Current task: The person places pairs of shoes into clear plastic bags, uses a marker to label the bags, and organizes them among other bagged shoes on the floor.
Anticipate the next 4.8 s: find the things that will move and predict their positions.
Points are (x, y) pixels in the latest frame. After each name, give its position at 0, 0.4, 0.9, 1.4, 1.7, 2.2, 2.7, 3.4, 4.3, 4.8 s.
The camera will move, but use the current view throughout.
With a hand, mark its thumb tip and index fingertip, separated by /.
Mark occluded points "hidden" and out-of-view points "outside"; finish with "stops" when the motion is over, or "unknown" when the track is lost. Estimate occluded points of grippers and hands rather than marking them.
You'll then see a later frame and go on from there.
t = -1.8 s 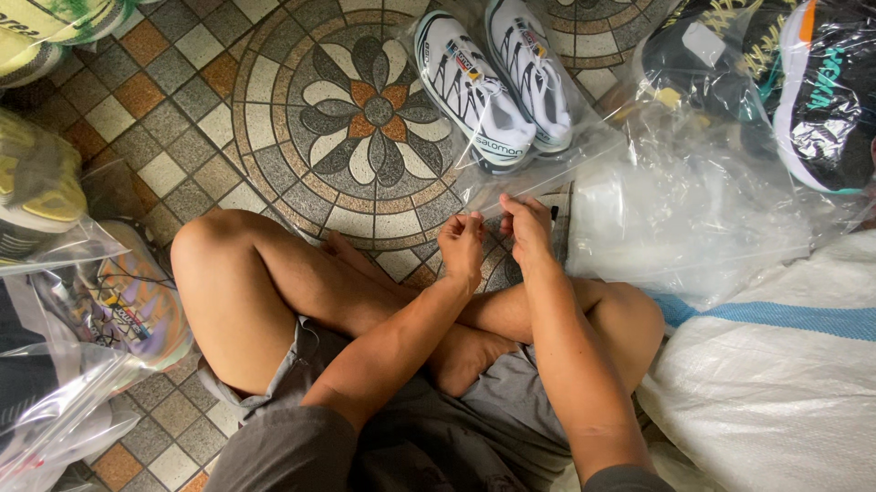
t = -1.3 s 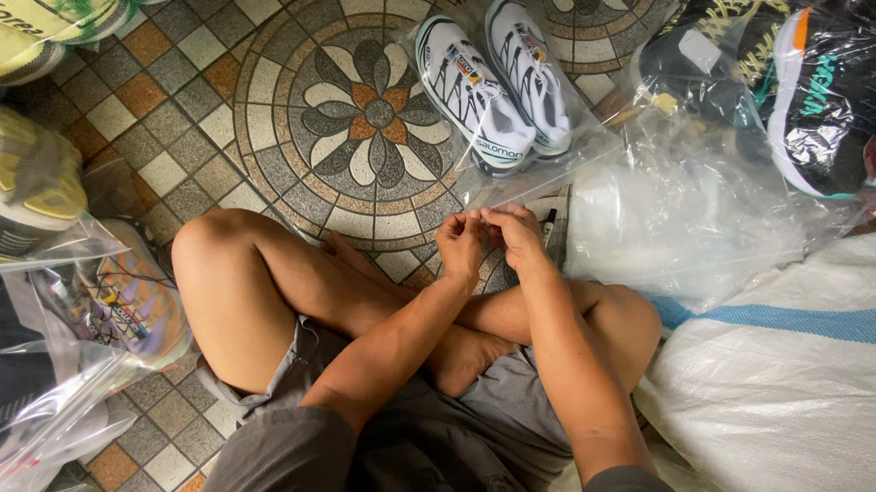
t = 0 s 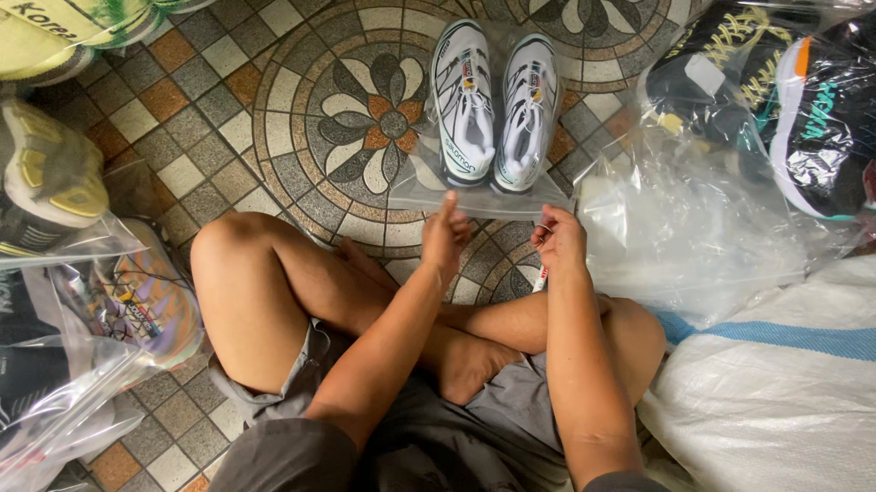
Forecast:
white sneakers in clear zip bag: (491, 116) (492, 116) (483, 124) (480, 134) (485, 129) (493, 129) (494, 100) (465, 203) (469, 191) (469, 191)
white marker pen: (541, 280) (541, 280) (541, 280) (585, 277) (582, 273) (595, 271) (610, 233) (610, 227) (572, 192) (563, 185)
black marker cap: hidden hidden hidden (561, 228) (556, 226) (557, 223) (578, 192) (592, 189) (476, 206) (406, 139)
left hand: (455, 190)/(456, 213) (499, 198)/(487, 212) (440, 191)/(449, 204) (386, 173)/(350, 192) (511, 254)/(504, 171) (490, 206)/(526, 194) (448, 90)/(462, 83) (391, 134)/(382, 143) (474, 200)/(460, 221) (393, 135)/(407, 156)
right hand: (541, 198)/(547, 211) (504, 209)/(514, 218) (498, 229)/(510, 232) (543, 237)/(549, 240) (538, 241)/(557, 237) (546, 244)/(550, 241) (553, 198)/(548, 199) (587, 193)/(570, 190) (471, 229)/(477, 225) (541, 214)/(554, 179)

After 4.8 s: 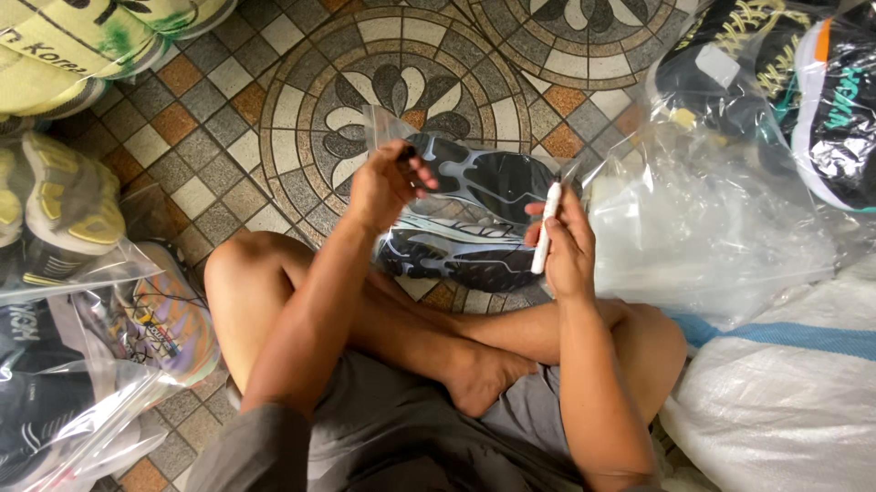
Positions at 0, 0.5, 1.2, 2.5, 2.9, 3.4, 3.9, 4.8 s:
white sneakers in clear zip bag: (468, 212) (468, 212) (468, 186) (466, 177) (459, 171) stops
white marker pen: (546, 228) (592, 238) (536, 236) (543, 219) (534, 198) (528, 196) (538, 195) (543, 198)
left hand: (395, 149)/(410, 169) (488, 253)/(489, 213) (474, 267)/(480, 186) (476, 254)/(478, 170) (475, 238)/(467, 163) stops
right hand: (549, 221)/(561, 185) (563, 246)/(565, 207) (508, 237)/(507, 227) (518, 213)/(519, 204) (504, 204)/(503, 192) (498, 205)/(496, 197) (509, 206)/(505, 201) (521, 197)/(521, 188)

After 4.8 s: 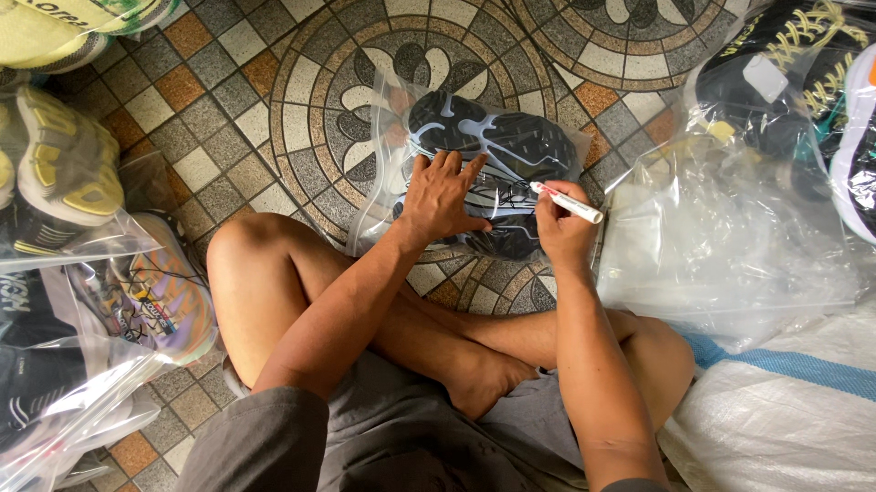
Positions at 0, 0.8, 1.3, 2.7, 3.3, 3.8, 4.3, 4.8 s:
white marker pen: (567, 202) (569, 207) (569, 205) (573, 200) (578, 200) (585, 212) (592, 209) (641, 225)
left hand: (489, 238)/(487, 159) (489, 238)/(488, 159) (489, 238)/(487, 157) (507, 251)/(512, 149) (505, 252)/(508, 151) (504, 251)/(508, 150) (506, 249)/(505, 154) (419, 156)/(452, 116)
right hand: (543, 198)/(544, 189) (544, 204)/(544, 195) (546, 205)/(546, 198) (546, 190)/(550, 180) (549, 195)/(549, 192) (556, 208)/(555, 204) (563, 206)/(563, 202) (617, 211)/(619, 204)

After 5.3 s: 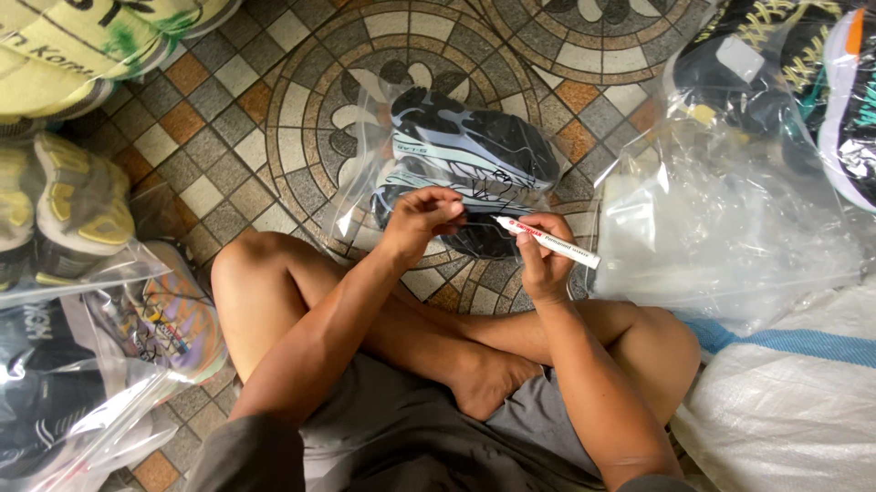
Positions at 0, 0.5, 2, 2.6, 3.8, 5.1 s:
white sneakers in clear zip bag: (463, 171) (463, 171) (465, 179) (446, 92) (522, 156) outside
white marker pen: (547, 241) (535, 249) (582, 233) (594, 233) stops
black marker cap: (461, 219) (474, 226) (567, 268) hidden hidden hidden
left hand: (465, 207)/(462, 197) (481, 230)/(481, 219) (412, 135)/(402, 173) (374, 99)/(380, 86) (514, 235)/(500, 192) outside
right hand: (522, 238)/(526, 226) (509, 245)/(510, 237) (578, 229)/(591, 245) (525, 222)/(518, 234) (578, 186)/(543, 188) outside/(23, 247)

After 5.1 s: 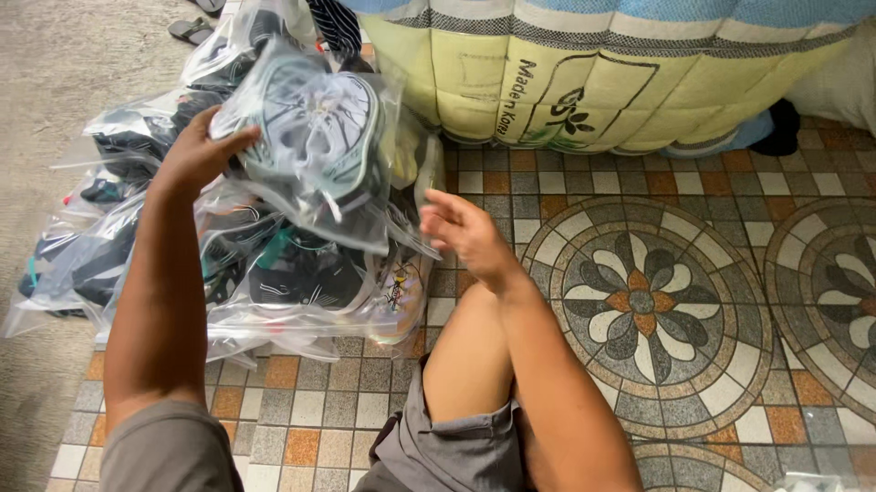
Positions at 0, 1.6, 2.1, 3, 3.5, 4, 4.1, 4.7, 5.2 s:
left hand: (267, 130)/(251, 111) (454, 235)/(467, 211) (533, 323)/(554, 293) (527, 312)/(531, 294) (527, 312)/(528, 297) (522, 315)/(523, 300) (521, 315)/(520, 299) (764, 399)/(785, 389) outside
right hand: (428, 223)/(428, 199) outside outside outside outside outside outside outside outside

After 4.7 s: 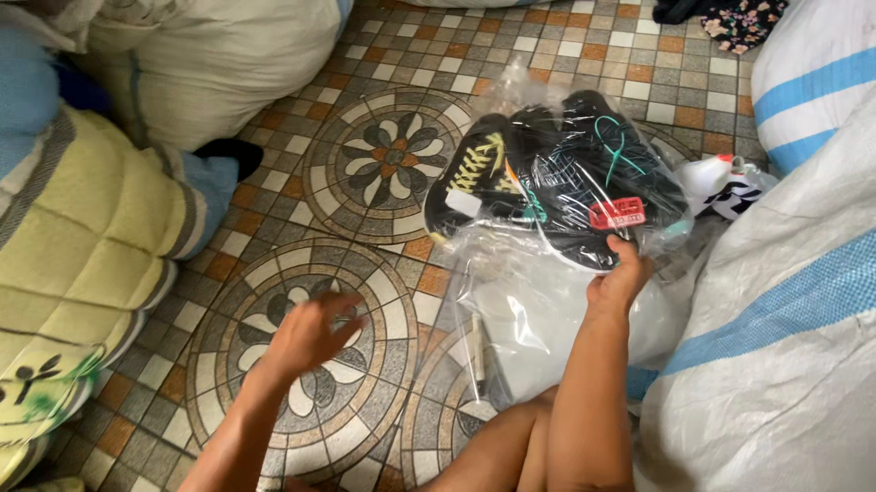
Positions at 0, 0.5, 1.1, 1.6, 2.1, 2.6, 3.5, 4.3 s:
black and teal Hoka sneakers: (598, 180) (599, 175) (598, 169) (587, 153) (568, 156) (570, 138) (568, 154) (568, 154)
large clear plastic bag: (572, 219) (576, 203) (579, 213) (579, 196) (564, 196) (555, 188) (549, 175) (566, 169)
left hand: (366, 330)/(368, 306) (532, 104)/(496, 86) (529, 290)/(472, 257) (604, 338)/(590, 289) (527, 245)/(498, 220) (502, 194)/(504, 187) (521, 156)/(502, 110) (509, 206)/(502, 168)
right hand: (613, 236)/(634, 227) (643, 245)/(662, 230) (602, 230)/(649, 241) (580, 203)/(595, 211) (551, 228)/(558, 238) (609, 211)/(605, 220) (598, 219)/(595, 216) (616, 216)/(630, 191)

